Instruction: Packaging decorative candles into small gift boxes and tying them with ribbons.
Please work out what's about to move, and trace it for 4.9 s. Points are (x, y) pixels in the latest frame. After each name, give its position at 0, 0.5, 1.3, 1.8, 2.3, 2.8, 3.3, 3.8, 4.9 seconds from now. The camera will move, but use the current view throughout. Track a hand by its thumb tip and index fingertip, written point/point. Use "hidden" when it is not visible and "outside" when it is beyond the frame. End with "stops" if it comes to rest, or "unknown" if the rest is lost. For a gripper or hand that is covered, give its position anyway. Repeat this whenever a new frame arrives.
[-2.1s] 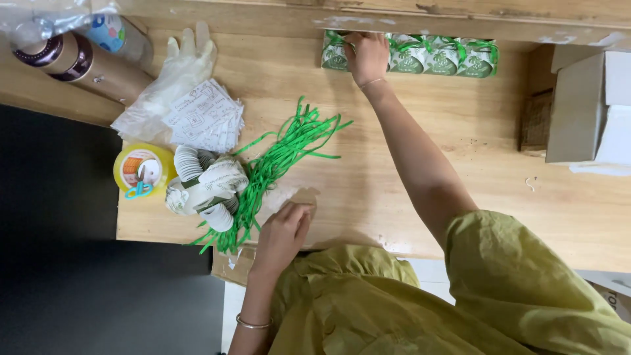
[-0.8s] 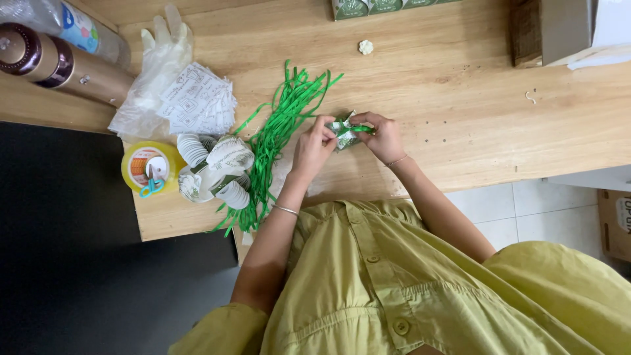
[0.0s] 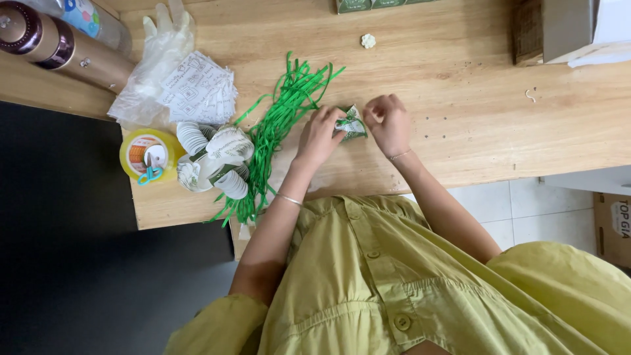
green and white leaf-print gift box: (350, 124) (345, 121) (343, 122) (346, 125) (329, 115) (329, 115) (311, 113) (324, 117) (327, 114)
green ribbon: (352, 119) (349, 117) (351, 113) (389, 150) (304, 152) (262, 108) hidden hidden hidden
left hand: (344, 133)/(343, 117) (345, 130)/(342, 112) (353, 130)/(335, 106) (362, 144)/(349, 94) (276, 181)/(284, 180) (241, 166)/(224, 152) (318, 140)/(301, 93) (328, 134)/(324, 94) (331, 118)/(323, 105)
right hand: (365, 112)/(368, 108) (349, 124)/(352, 124) (354, 129)/(358, 121) (422, 114)/(417, 117) (326, 119)/(314, 124) (291, 70)/(292, 70) (307, 117)/(316, 100) (336, 116)/(339, 109) (340, 110)/(347, 109)

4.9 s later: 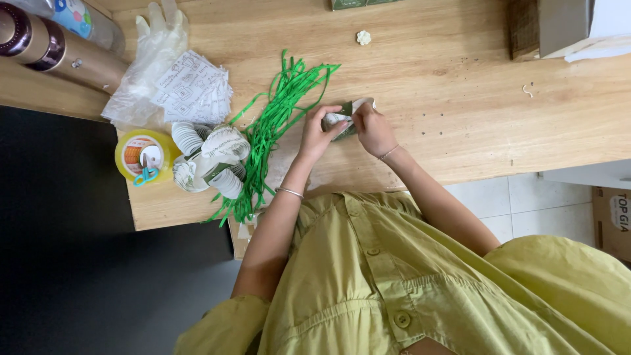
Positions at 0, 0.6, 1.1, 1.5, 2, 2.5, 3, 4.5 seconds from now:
green and white leaf-print gift box: (343, 120) (341, 124) (335, 119) (337, 133) (345, 131) stops
white bear-shaped candle: hidden (341, 122) (348, 114) (345, 119) (336, 111) (321, 99) (325, 104) (369, 77)
clear plastic bag with printed paper slip: hidden (342, 122) (348, 113) (346, 117) (343, 113) (330, 102) (333, 105) (276, 117)
left hand: (347, 124)/(339, 111) (326, 135)/(320, 105) (338, 126)/(317, 98) (333, 110)/(339, 106) (348, 119)/(336, 99) (330, 107)/(313, 94) (303, 95)/(313, 92) (248, 113)/(256, 117)
right hand: (356, 116)/(362, 115) (344, 134)/(351, 114) (338, 130)/(361, 109) (358, 116)/(352, 100) (358, 116)/(353, 105) (373, 107)/(369, 94) (376, 102)/(352, 99) (397, 64)/(361, 60)

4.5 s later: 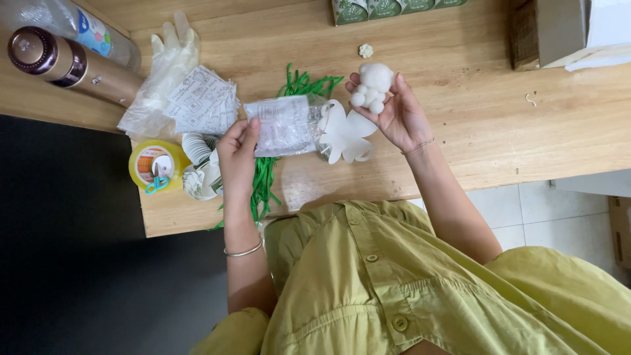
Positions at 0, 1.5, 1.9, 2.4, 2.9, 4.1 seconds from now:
white bear-shaped candle: (373, 87) (370, 70) (372, 74) (393, 77) (368, 80) (382, 64)
clear plastic bag with printed paper slip: (282, 126) (282, 135) (285, 137) (286, 136) (285, 137) (267, 153)
left hand: (255, 123)/(263, 126) (257, 131)/(264, 134) (260, 132)/(267, 134) (262, 133)/(268, 133) (261, 132)/(268, 133) (245, 151)/(250, 156)
right hand: (400, 74)/(364, 71) (390, 68)/(362, 56) (394, 70)/(359, 63) (405, 58)/(366, 61) (407, 59)/(367, 54) (394, 62)/(387, 61)

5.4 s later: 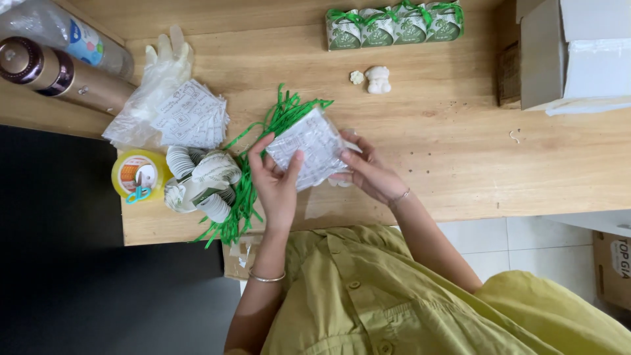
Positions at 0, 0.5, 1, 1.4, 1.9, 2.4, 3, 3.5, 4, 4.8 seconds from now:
green and white leaf-print gift box: (340, 177) (340, 177) (340, 177) (340, 177) (340, 177) (323, 159) (244, 193) (208, 203) (221, 189) (237, 194)
clear plastic bag with printed paper slip: (308, 149) (333, 142) (290, 204) (284, 230) (219, 149) (191, 125) hidden hidden hidden hidden
left hand: (299, 154)/(271, 136) (315, 165)/(311, 152) (276, 185)/(269, 177) (257, 212)/(252, 207) (184, 142)/(184, 139) (157, 114)/(133, 111) (213, 210)/(211, 201) (211, 215)/(192, 202) (234, 218)/(192, 197) (248, 221)/(229, 204)
right hand: (347, 152)/(340, 132) (344, 166)/(348, 145) (311, 220)/(302, 190) (286, 200)/(283, 197) (320, 149)/(319, 139) (360, 187)/(335, 171) (254, 234)/(237, 233) (234, 229)/(218, 229) (240, 210)/(224, 206) (260, 222)/(252, 205)

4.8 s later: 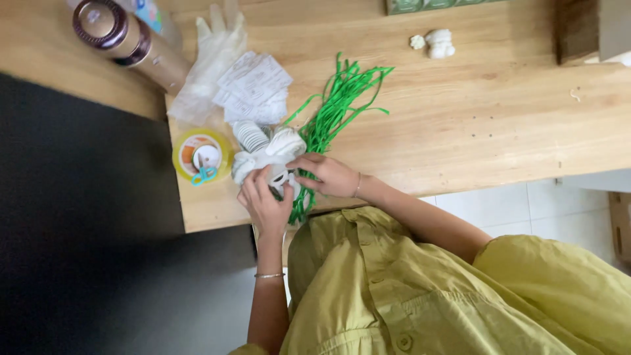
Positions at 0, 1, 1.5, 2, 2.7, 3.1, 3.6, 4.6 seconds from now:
green and white leaf-print gift box: (270, 161) (236, 157) stops
green and white leaf-print gift box: (404, 6) outside outside (390, 116) (389, 122) (386, 126) stops
green ribbon: hidden hidden outside (397, 105) (398, 115) (396, 119) (398, 119) (393, 118)
left hand: (286, 184)/(267, 166) (400, 121)/(399, 117) (379, 118)/(375, 112) (385, 114)/(380, 110) (378, 123)/(375, 123) (378, 127)/(375, 123) (384, 125)/(378, 123) (388, 143)/(371, 111)
right hand: (299, 183)/(290, 167) outside outside (391, 117)/(389, 108) (395, 127)/(395, 117) (395, 129)/(394, 119) (395, 130)/(393, 119) (400, 98)/(412, 76)

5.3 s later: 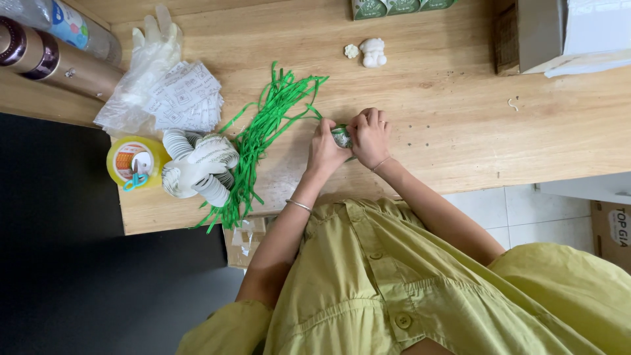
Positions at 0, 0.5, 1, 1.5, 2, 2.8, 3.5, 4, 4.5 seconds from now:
green ribbon: (342, 129) (356, 100) (275, 121) (256, 130) hidden hidden hidden hidden hidden
left hand: (352, 145)/(332, 124) (351, 142)/(319, 108) (286, 123)/(285, 101) (234, 170)/(227, 178) (292, 159)/(271, 135) (330, 127)/(330, 121) (334, 125)/(335, 125) (342, 125)/(334, 122) (332, 122)/(329, 127)
right hand: (348, 129)/(354, 125) (373, 83)/(370, 89) (286, 115)/(284, 110) (285, 106)/(281, 103) (306, 93)/(303, 84) (331, 136)/(339, 120) (381, 116)/(378, 114) (354, 125)/(359, 125) (356, 127)/(354, 130)

